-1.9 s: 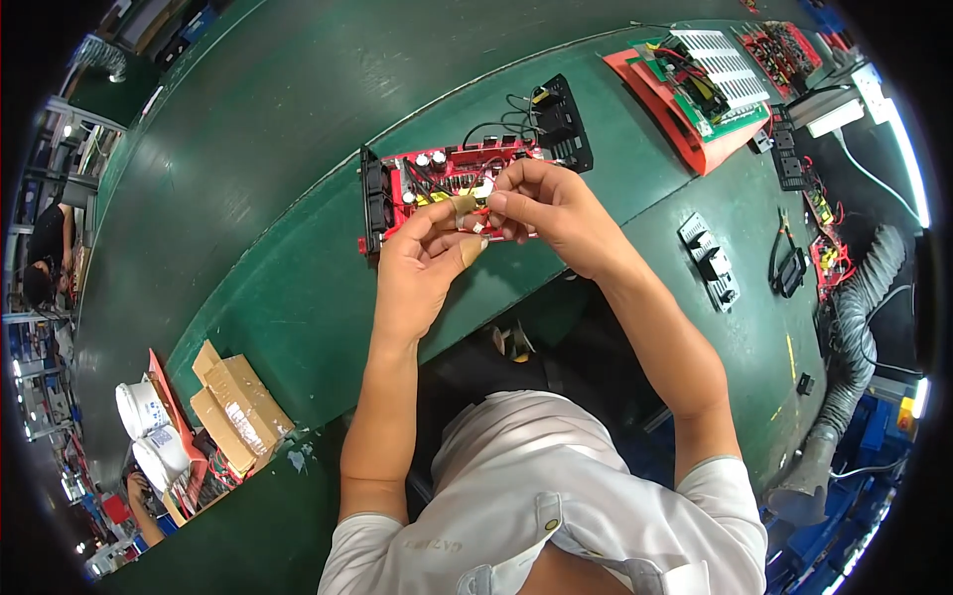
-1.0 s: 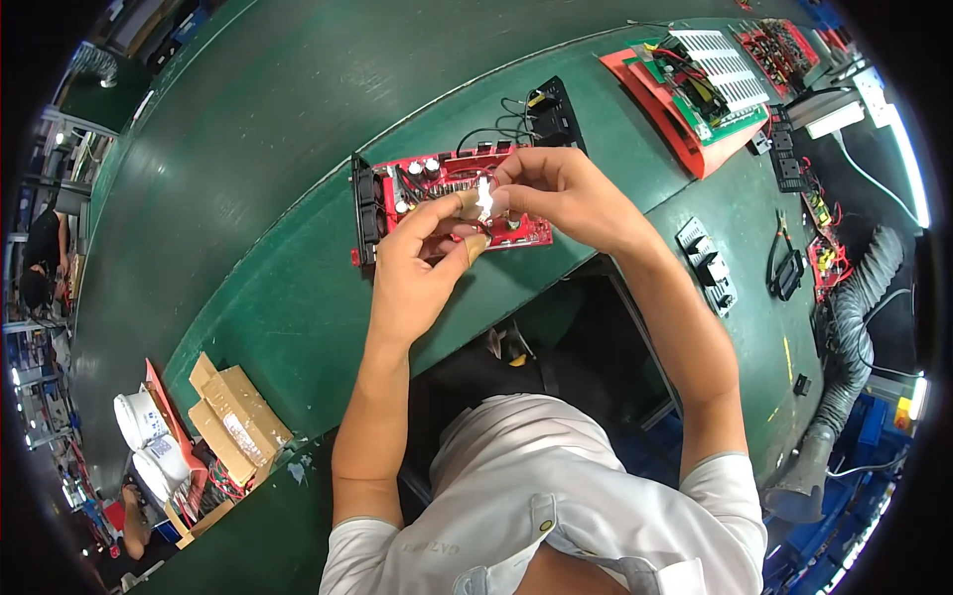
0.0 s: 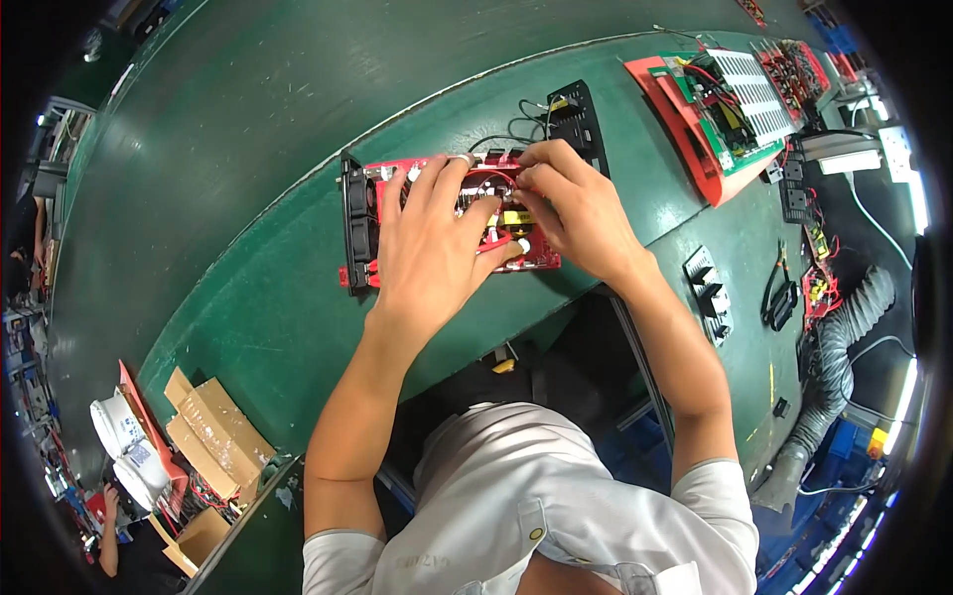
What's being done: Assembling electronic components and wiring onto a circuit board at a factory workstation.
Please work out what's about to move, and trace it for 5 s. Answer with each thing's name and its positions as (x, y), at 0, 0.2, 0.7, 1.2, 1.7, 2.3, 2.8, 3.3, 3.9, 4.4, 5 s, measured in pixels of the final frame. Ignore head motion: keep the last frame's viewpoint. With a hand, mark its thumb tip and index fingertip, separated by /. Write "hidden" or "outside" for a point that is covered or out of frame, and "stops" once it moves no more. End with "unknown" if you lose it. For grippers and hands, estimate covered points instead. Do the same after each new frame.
small white wire connector: (508, 193) (508, 194) (505, 200) hidden hidden (503, 196) (494, 216) hidden hidden (493, 198) (497, 204)
left hand: (510, 246)/(491, 198) (512, 247)/(491, 199) (504, 232)/(486, 196) (480, 234)/(471, 215) (475, 235)/(476, 215) (488, 232)/(480, 198) (489, 237)/(481, 216) (483, 229)/(487, 200) (481, 234)/(478, 217) (488, 228)/(481, 201) (491, 229)/(483, 208)
right hand: (526, 194)/(530, 181) (526, 196)/(529, 182) (524, 200)/(525, 189) (499, 225)/(503, 211) (490, 216)/(489, 216) (519, 188)/(518, 193) (501, 225)/(499, 213) (507, 223)/(504, 210) (502, 225)/(503, 212) (503, 207)/(498, 202) (514, 206)/(508, 191)

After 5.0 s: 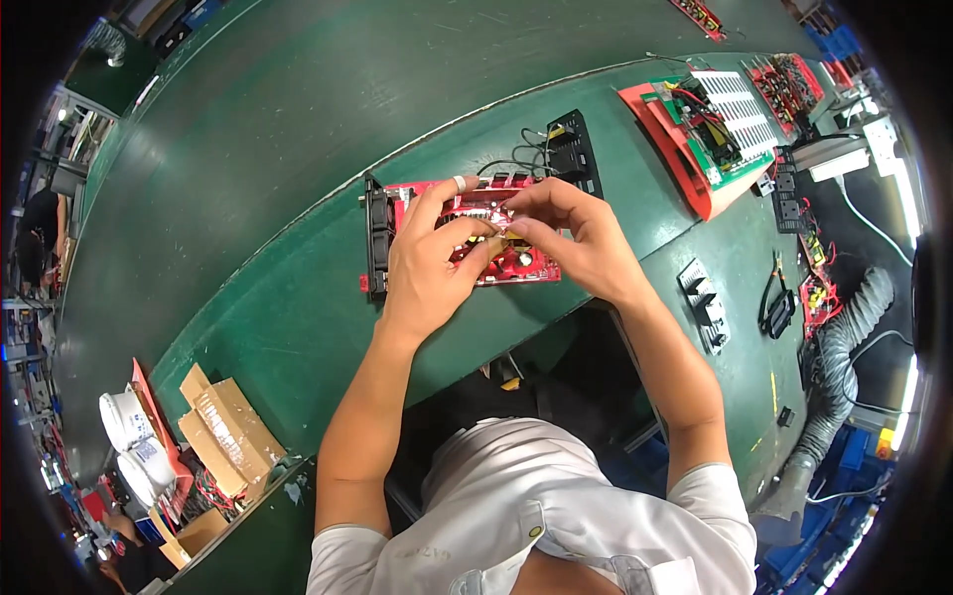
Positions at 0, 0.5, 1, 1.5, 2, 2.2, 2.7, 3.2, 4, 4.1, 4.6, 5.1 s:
left hand: (496, 245)/(490, 226) (492, 247)/(487, 228) (492, 248)/(490, 228) (498, 250)/(492, 222) (497, 250)/(493, 224) (501, 249)/(497, 221) (502, 253)/(493, 217) (511, 266)/(490, 218) (509, 268)/(493, 219) (507, 266)/(495, 218) (501, 270)/(497, 224) (447, 223)/(421, 159)
right hand: (517, 224)/(512, 211) (508, 239)/(511, 231) (515, 232)/(515, 226) (518, 225)/(518, 223) (514, 228)/(515, 226) (516, 223)/(517, 221) (528, 210)/(530, 203) (530, 220)/(528, 205) (529, 217)/(529, 206) (527, 215)/(528, 204) (515, 209)/(518, 204) (585, 210)/(584, 185)

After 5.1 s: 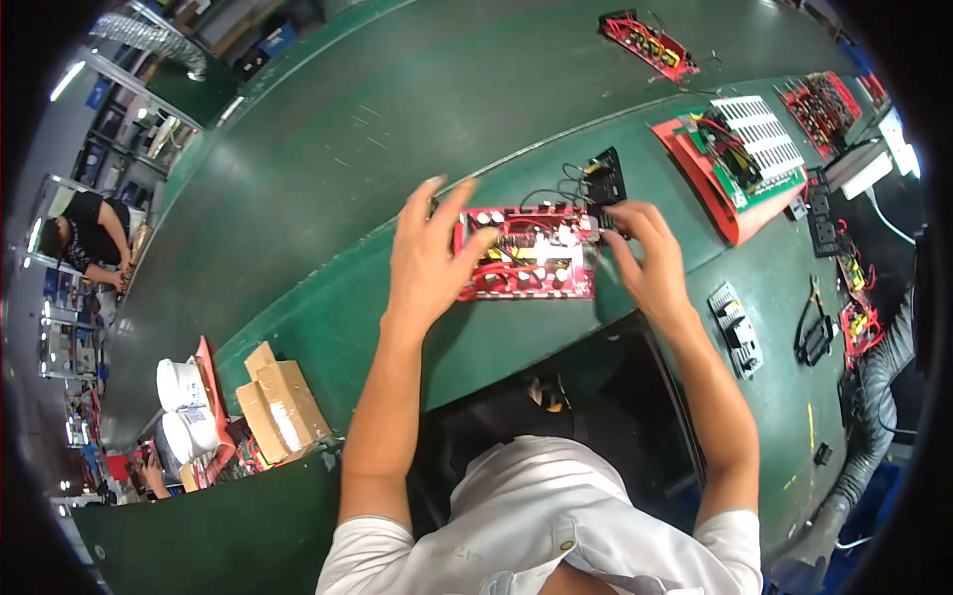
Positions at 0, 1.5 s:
red circuit board assembly with black end panels: (521, 254) (337, 181)
left hand: (495, 241)/(475, 187) (293, 162)/(266, 147)
right hand: (616, 234)/(614, 211) (638, 256)/(641, 238)

